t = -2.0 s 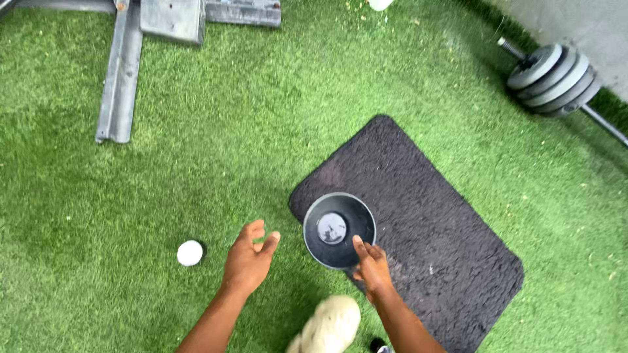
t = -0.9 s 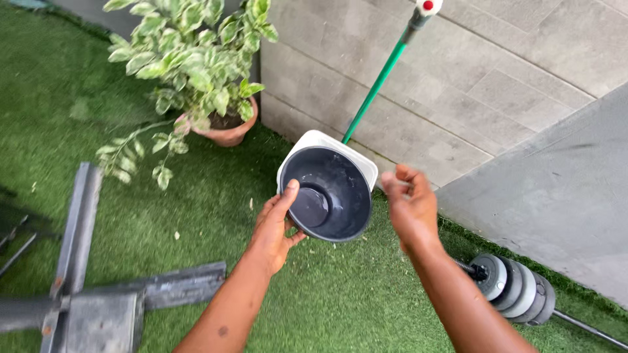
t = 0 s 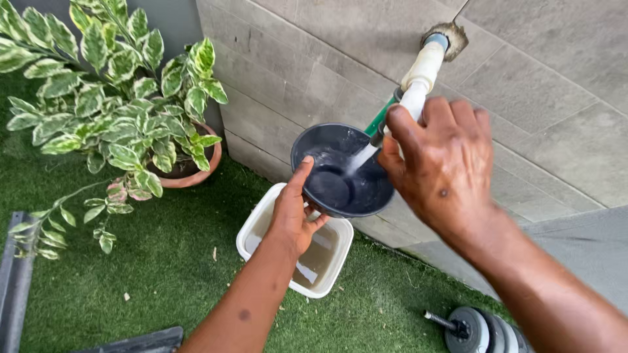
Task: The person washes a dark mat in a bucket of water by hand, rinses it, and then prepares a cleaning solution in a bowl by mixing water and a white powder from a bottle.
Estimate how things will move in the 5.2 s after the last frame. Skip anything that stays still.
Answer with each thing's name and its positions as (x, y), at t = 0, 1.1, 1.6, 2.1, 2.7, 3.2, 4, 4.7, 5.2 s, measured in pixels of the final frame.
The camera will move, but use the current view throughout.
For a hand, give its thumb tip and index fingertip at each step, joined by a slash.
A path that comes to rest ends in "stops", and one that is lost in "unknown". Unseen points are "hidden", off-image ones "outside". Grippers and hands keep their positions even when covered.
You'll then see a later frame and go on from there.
dark grey plastic bowl: (342, 171) (346, 178) (333, 176) (331, 190) (336, 189) (345, 183) (358, 178) (410, 315) outside
white tap handle with red dot: (400, 132) (389, 127) (394, 125) (401, 124) (403, 125) (403, 126) (400, 139) hidden hidden
left hand: (309, 159)/(318, 171) (314, 173)/(318, 178) (308, 194)/(309, 194) (309, 206)/(307, 202) (312, 207)/(312, 203) (320, 203)/(322, 200) (329, 202)/(327, 190) (350, 300)/(355, 274) outside
right hand: (393, 138)/(402, 121) (380, 136)/(387, 112) (385, 131)/(396, 112) (390, 131)/(402, 108) (394, 132)/(405, 110) (393, 134)/(407, 110) (385, 135)/(412, 121) (431, 308)/(487, 290) outside

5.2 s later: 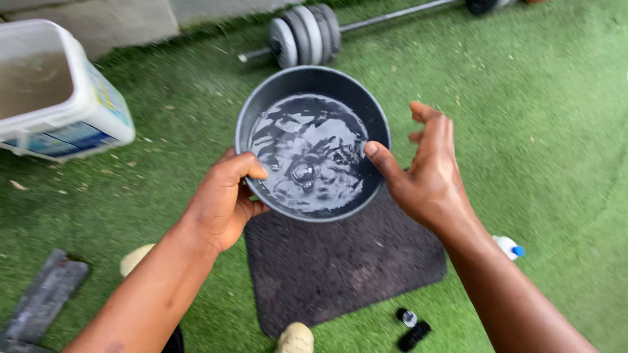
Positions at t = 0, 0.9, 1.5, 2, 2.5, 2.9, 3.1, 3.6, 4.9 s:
dark grey plastic bowl: (313, 143) (441, 309) (373, 346) (374, 339) (380, 344) (377, 341) (377, 341) (360, 331) (358, 317)
small black cup with white powder: (407, 318) (407, 318) (407, 318) (407, 318) (407, 318) (416, 312) (408, 315) (392, 316) (388, 314)
left hand: (259, 168)/(267, 152) (398, 296)/(388, 288) (343, 334)/outside (349, 336)/(343, 351) (355, 319)/(348, 317) (366, 313)/(355, 298) (372, 317)/(360, 300) (355, 315)/(351, 308) (337, 321)/(334, 309)
right hand: (368, 150)/(414, 103) (474, 301)/(450, 303) (394, 331)/(385, 333) (389, 327)/(389, 320) (429, 344)/(405, 310) (425, 320)/(414, 306) (417, 327)/(407, 312) (400, 326)/(389, 312) (398, 324)/(383, 308)

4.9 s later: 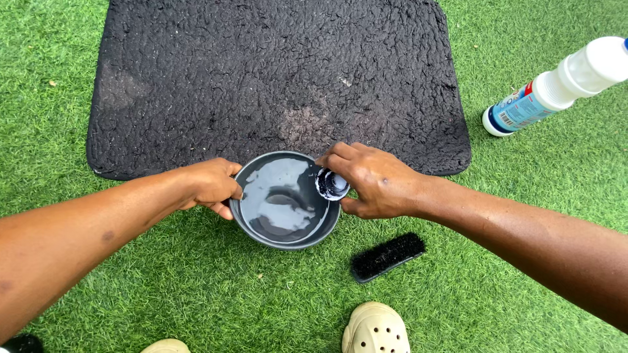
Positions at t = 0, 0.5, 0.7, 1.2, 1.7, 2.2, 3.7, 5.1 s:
dark grey plastic bowl: (285, 200) (276, 215) (271, 204) (266, 162) (275, 168) (256, 165) outside hidden
small black cup with white powder: (333, 183) (325, 179) (323, 175) (318, 146) (306, 149) (290, 115) hidden hidden
left hand: (241, 194)/(247, 184) (236, 194)/(249, 182) (228, 189)/(240, 177) (220, 171)/(228, 163) (234, 185)/(241, 175) (215, 191)/(214, 165) outside unknown
right hand: (348, 200)/(323, 162) (341, 197)/(314, 157) (336, 197)/(315, 151) (328, 170)/(323, 123) (332, 157)/(297, 122) (295, 144)/(297, 89) unknown

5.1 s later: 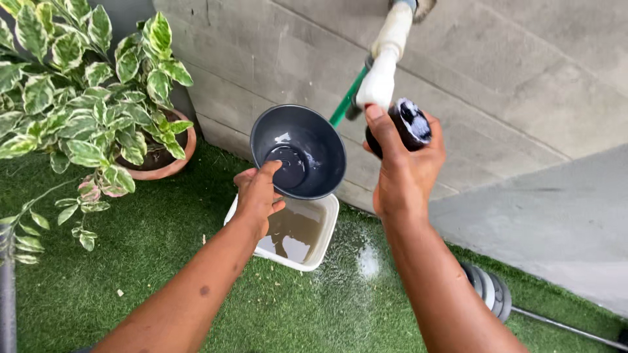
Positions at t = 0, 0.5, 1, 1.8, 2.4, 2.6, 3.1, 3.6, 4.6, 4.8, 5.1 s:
dark grey plastic bowl: (298, 152) (310, 142) (320, 136) (318, 129) (309, 122) (313, 126) (311, 123) (308, 122) (316, 123) (315, 122) (312, 118)
small black cup with white powder: (400, 128) (391, 123) (402, 94) (342, 79) (332, 91) (329, 97) (327, 89) (327, 79) (324, 84) (322, 86) (319, 83)
white tap handle with red dot: (374, 97) (374, 97) (358, 91) hidden hidden hidden hidden hidden hidden hidden hidden
left hand: (278, 162)/(260, 171) (288, 150)/(271, 157) (297, 144)/(278, 153) (300, 130)/(276, 142) (289, 128)/(278, 139) (292, 130)/(290, 141) (286, 127)/(290, 134) (283, 126)/(288, 137) (289, 127)/(297, 137) (288, 127)/(296, 136) (286, 127)/(289, 132)
right hand: (374, 111)/(401, 106) (379, 90)/(370, 101) (356, 66)/(404, 75) (347, 90)/(359, 40) (353, 81)/(348, 49) (348, 82)/(341, 53) (351, 86)/(328, 48) (355, 93)/(325, 54) (341, 85)/(323, 50) (331, 85)/(321, 44) (326, 80)/(316, 37)

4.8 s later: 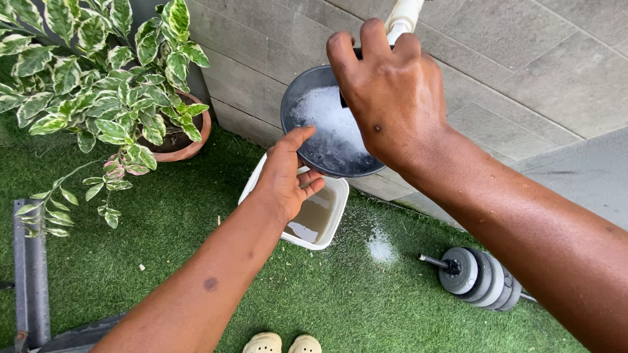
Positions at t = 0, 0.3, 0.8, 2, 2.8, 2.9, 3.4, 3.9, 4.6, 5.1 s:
dark grey plastic bowl: (336, 122) (333, 118) (339, 119) (353, 112) (349, 124) (341, 123) (346, 127) (333, 169) outside outside
small black cup with white powder: (347, 88) (344, 86) (352, 79) (364, 70) (376, 69) (395, 56) (446, 77) (450, 94) outside outside
left hand: (310, 128)/(315, 136) (308, 128)/(309, 132) (312, 130)/(315, 134) (328, 121)/(331, 128) (323, 129)/(323, 136) (316, 132)/(313, 138) (318, 141)/(317, 143) (310, 188)/(308, 185) outside outside
right hand: (356, 87)/(349, 47) (351, 82)/(345, 40) (379, 70)/(367, 20) (384, 83)/(389, 21) (381, 85)/(397, 38) (375, 75)/(411, 37) (412, 67)/(453, 63) (425, 78)/(443, 76) outside outside

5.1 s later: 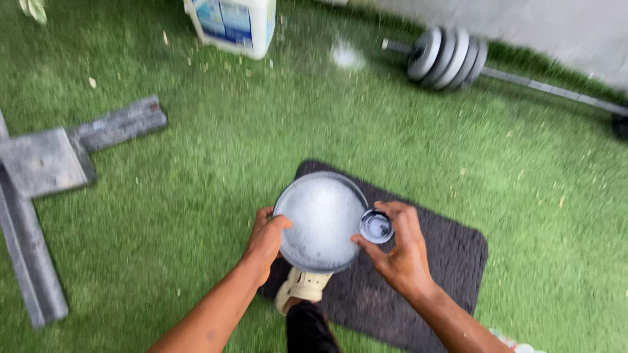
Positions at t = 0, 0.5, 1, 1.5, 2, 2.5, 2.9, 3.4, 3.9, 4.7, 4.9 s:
dark grey plastic bowl: (321, 222) (324, 270) (313, 272) (312, 263) (307, 274) (314, 305) (314, 305) (315, 304) (313, 293) (295, 278) (300, 284)
small black cup with white powder: (377, 227) (395, 288) (362, 325) (338, 347) stops
scrub brush with black bristles: hidden hidden outside outside outside (295, 286) (301, 279) (350, 264) (353, 288) (349, 310) (365, 274)
left hand: (288, 225)/(281, 214) (305, 283)/(295, 278) (301, 290)/(295, 285) (298, 283)/(295, 273) (295, 281)/(264, 274) (333, 336)/(317, 312) (290, 317)/(264, 298) (315, 315)/(295, 288) (325, 300)/(309, 276) (336, 268)/(321, 266) (336, 273)/(323, 267)
right hand: (353, 243)/(376, 207) (382, 297)/(392, 274) (362, 320)/(355, 305) outside outside (302, 288)/(308, 274) (311, 273)/(308, 261) (354, 261)/(347, 239) (360, 289)/(348, 273) (355, 307)/(343, 299) (369, 266)/(379, 264)

